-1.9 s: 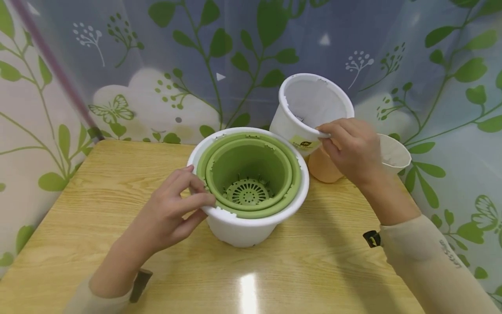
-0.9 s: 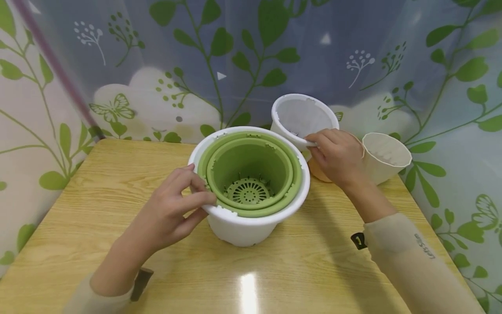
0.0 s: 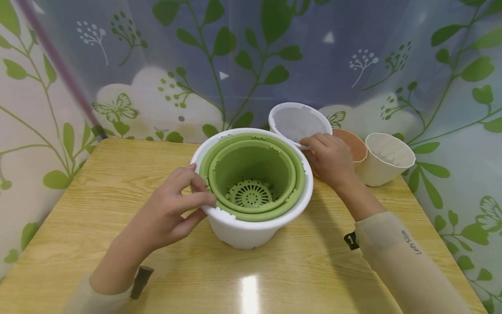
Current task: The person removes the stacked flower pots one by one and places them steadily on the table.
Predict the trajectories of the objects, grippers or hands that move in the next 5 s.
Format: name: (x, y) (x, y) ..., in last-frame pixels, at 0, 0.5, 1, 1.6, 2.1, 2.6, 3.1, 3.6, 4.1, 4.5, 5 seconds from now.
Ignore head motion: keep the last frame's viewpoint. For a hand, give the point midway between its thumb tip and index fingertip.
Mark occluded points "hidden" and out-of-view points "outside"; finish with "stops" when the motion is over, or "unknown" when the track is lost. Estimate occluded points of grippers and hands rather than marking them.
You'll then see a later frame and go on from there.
small white flower pot: (299, 129) (295, 131) (294, 131) (290, 134) stops
right hand: (299, 147) (298, 151) (295, 154) (294, 156) (294, 156) (292, 155) (296, 155) (289, 166) (263, 212) stops

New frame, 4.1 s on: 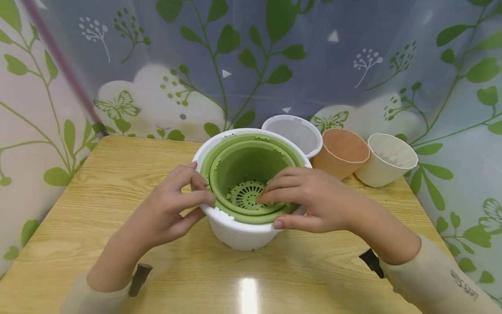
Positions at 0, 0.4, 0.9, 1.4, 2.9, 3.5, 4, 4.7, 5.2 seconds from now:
small green flower pot: (253, 177) (253, 177) (253, 178) (255, 176) (259, 161) (263, 117) (267, 83) (256, 76) (245, 85)
large white flower pot: (251, 194) (251, 193) (251, 194) (251, 195) (251, 210) (251, 199) stops
right hand: (266, 211) (264, 213) (263, 212) (268, 209) (289, 178) (295, 140) (292, 110) (276, 99) (265, 105)

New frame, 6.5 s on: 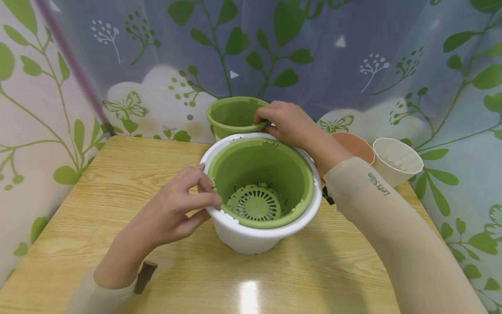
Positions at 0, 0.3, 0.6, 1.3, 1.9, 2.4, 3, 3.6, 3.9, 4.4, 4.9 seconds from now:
large green flower pot: (260, 183) (260, 183) (260, 183) (260, 183) (260, 183) (260, 183) (260, 183) (260, 183) (251, 190) stops
left hand: (217, 206) (213, 210) (210, 215) (209, 216) (209, 216) (210, 215) (210, 215) (209, 214) (209, 213) stops
right hand: (259, 129) (258, 131) (258, 134) (258, 144) (256, 143) (256, 143) (281, 137) (263, 219) (260, 228) (264, 234) (267, 230)

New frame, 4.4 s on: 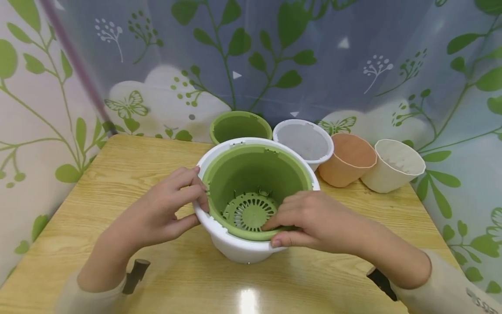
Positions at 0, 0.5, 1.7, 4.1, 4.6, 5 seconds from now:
large white flower pot: (254, 206) (254, 206) (253, 238) (257, 205) (261, 205) (262, 204)
right hand: (267, 234) (269, 231) (277, 223) unknown

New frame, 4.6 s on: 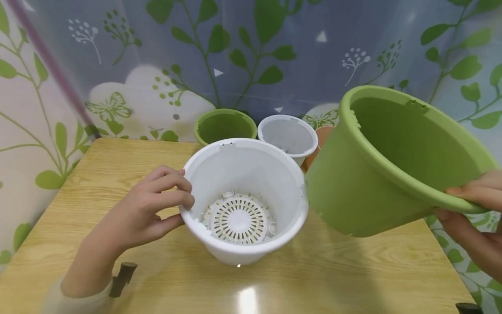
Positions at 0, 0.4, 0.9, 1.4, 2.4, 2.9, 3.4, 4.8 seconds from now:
large green flower pot: hidden hidden (375, 179) (361, 183) (357, 187) (355, 190) (354, 190) hidden

